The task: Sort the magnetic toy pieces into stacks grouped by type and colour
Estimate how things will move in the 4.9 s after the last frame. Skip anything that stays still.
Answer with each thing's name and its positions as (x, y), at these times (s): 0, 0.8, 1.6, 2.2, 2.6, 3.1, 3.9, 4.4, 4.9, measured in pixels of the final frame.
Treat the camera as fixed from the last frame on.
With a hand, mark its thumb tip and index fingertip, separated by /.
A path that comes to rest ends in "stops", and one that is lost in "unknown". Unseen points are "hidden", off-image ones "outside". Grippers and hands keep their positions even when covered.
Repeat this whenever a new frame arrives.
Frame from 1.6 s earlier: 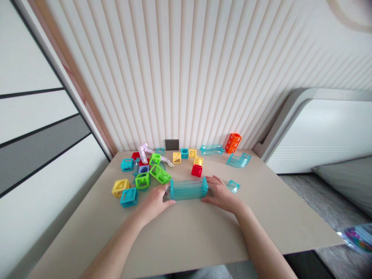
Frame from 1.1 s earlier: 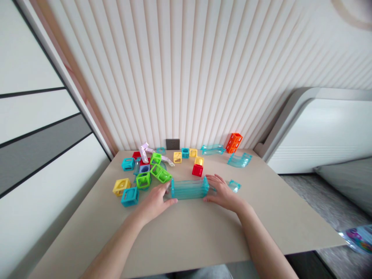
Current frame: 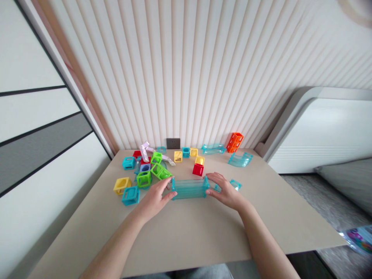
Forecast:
left hand: (174, 191)/(174, 177) (174, 200)/(173, 183) (173, 199)/(174, 184) (173, 199)/(174, 185) (173, 199)/(173, 186) (173, 199)/(173, 188) (173, 199)/(173, 190) (173, 200)/(173, 188) (175, 198)/(173, 186)
right hand: (205, 192)/(203, 179) (205, 201)/(201, 184) (205, 202)/(202, 182) (211, 158)/(209, 150) (207, 154)/(209, 151) (211, 151)/(212, 150) (211, 151)/(212, 149) (210, 150)/(210, 148) (217, 180)/(213, 176)

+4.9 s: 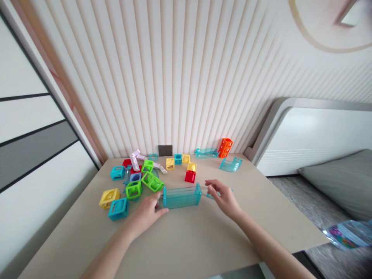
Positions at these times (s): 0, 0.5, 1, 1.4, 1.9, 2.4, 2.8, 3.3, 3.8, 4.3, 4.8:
left hand: (166, 208)/(164, 195) (166, 208)/(164, 200) (168, 204)/(166, 193) (169, 202)/(167, 191) (168, 202)/(166, 193) (168, 204)/(166, 192) (168, 203)/(165, 190) (167, 200)/(166, 190) (167, 209)/(165, 193) stops
right hand: (208, 186)/(204, 183) (197, 206)/(195, 191) (197, 204)/(196, 190) (197, 203)/(196, 197) (199, 201)/(195, 191) (199, 200)/(197, 184) (200, 196)/(197, 180) (199, 196)/(196, 184) (209, 194)/(207, 184) (211, 196)/(210, 183) (213, 197)/(212, 189)

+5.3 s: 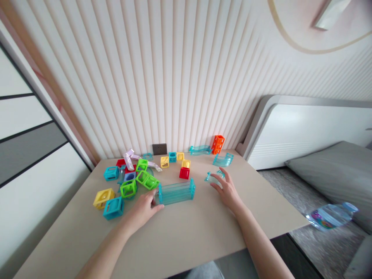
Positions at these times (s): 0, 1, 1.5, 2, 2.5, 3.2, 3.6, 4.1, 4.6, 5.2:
curved translucent teal track: (215, 178) (212, 184) (210, 184) (211, 179) (228, 158) stops
right hand: (212, 182)/(210, 175) (209, 186)/(209, 178) (207, 187)/(205, 181) (208, 186)/(202, 179) (227, 161)/(223, 157) (221, 155)/(218, 152) (220, 155)/(218, 153) (220, 155)/(219, 153) (221, 155)/(219, 151) (237, 151)/(233, 151)

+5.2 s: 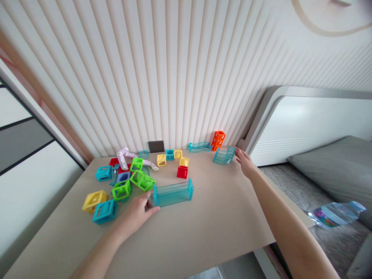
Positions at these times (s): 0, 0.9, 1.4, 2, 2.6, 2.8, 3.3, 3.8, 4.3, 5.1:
straight translucent teal track stack: (173, 193) (173, 193) (175, 194) (197, 186) (211, 178) (210, 178) (211, 181) (211, 180) (209, 177) (202, 164)
curved translucent teal track: (226, 153) (227, 153) (236, 168) (235, 177) (238, 177) (238, 177) (240, 178) stops
red magnetic cube: (183, 172) (183, 172) (183, 172) (183, 172) (183, 172) (183, 172) (183, 172) (189, 169) (179, 171) (172, 169)
yellow magnetic cube: (184, 162) (184, 162) (184, 162) (184, 162) (184, 162) (184, 162) (184, 162) (188, 161) (179, 161) (173, 161)
left hand: (158, 206)/(155, 201) (158, 206)/(155, 201) (160, 206)/(157, 199) (182, 197)/(181, 186) (198, 188)/(195, 178) (197, 188)/(194, 179) (191, 186)/(191, 178) (192, 170)/(194, 162) (183, 171)/(183, 168) (183, 184)/(185, 182)
right hand: (239, 149)/(234, 148) (237, 145)/(235, 145) (244, 162)/(241, 162) (247, 172)/(243, 171) (252, 174)/(248, 172) (252, 174)/(249, 171) (244, 180)/(242, 174) (212, 195)/(213, 198) (208, 187)/(211, 190) (201, 173)/(203, 175)

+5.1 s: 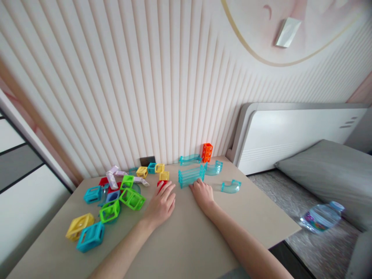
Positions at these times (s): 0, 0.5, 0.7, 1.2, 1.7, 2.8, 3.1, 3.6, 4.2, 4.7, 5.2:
straight translucent teal track stack: (192, 176) (190, 170) (190, 167) (189, 166) (187, 167) stops
red magnetic cube: (162, 184) (162, 187) (162, 187) (162, 187) (161, 187) (164, 190) (161, 196) (173, 182) (167, 183) (163, 184) (161, 181)
yellow magnetic cube: (164, 176) (164, 176) (164, 176) (164, 176) (164, 176) (159, 194) (159, 201) (159, 207) (165, 219) (164, 218) (162, 212)
yellow magnetic cube: (160, 168) (160, 168) (160, 168) (160, 168) (160, 168) (149, 183) (148, 185) (151, 192) (158, 202) (157, 201) (154, 196)
blue magnetic cube: (152, 168) (152, 168) (152, 168) (152, 168) (152, 168) (141, 175) (139, 177) (142, 183) (146, 192) (148, 192) (148, 185)
yellow magnetic cube: (142, 172) (142, 172) (142, 172) (142, 172) (142, 172) (142, 172) (143, 170) (147, 174) (147, 181) (148, 180) (145, 177)
left hand: (173, 198)/(176, 197) (160, 213)/(163, 215) (160, 214)/(162, 216) (158, 213)/(161, 217) (155, 213)/(158, 217) (151, 206)/(153, 191) (150, 207)/(157, 194) (154, 214)/(157, 203) (160, 228)/(162, 212) (159, 227)/(161, 211) (157, 221)/(157, 207)
right hand: (191, 185)/(194, 188) (189, 179)/(192, 181) (189, 177)/(192, 179) (189, 175)/(192, 178) (160, 193)/(163, 177) (161, 194)/(164, 185) (162, 195)/(161, 190) (170, 183)/(174, 174) (168, 186)/(164, 180) (161, 194)/(153, 189) (167, 185)/(160, 180)

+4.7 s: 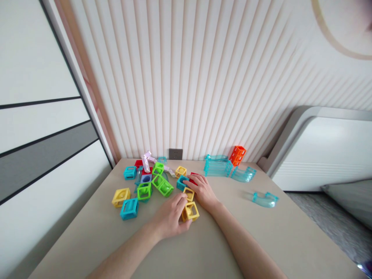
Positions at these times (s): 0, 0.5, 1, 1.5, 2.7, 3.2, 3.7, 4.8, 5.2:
yellow magnetic cube: (190, 212) (190, 206) (189, 205) (171, 189) (166, 187) (176, 190) (176, 190) (180, 194) (176, 202)
yellow magnetic cube: (188, 194) (186, 189) (194, 183) (191, 187) (193, 186) (193, 184) (190, 186) (194, 196) (190, 201)
left hand: (188, 219)/(191, 205) (187, 214)/(189, 200) (185, 210)/(188, 197) (179, 194)/(171, 182) (167, 189)/(171, 180) (175, 195)/(176, 178) (176, 194)/(176, 179) (181, 198)/(180, 182) (188, 211)/(182, 190)
right hand: (189, 188)/(182, 181) (197, 181)/(190, 174) (198, 182)/(193, 177) (194, 188)/(193, 174) (196, 190)/(197, 173) (196, 188)/(192, 175) (192, 190)/(191, 177) (193, 190)/(187, 186) (189, 196)/(183, 193)

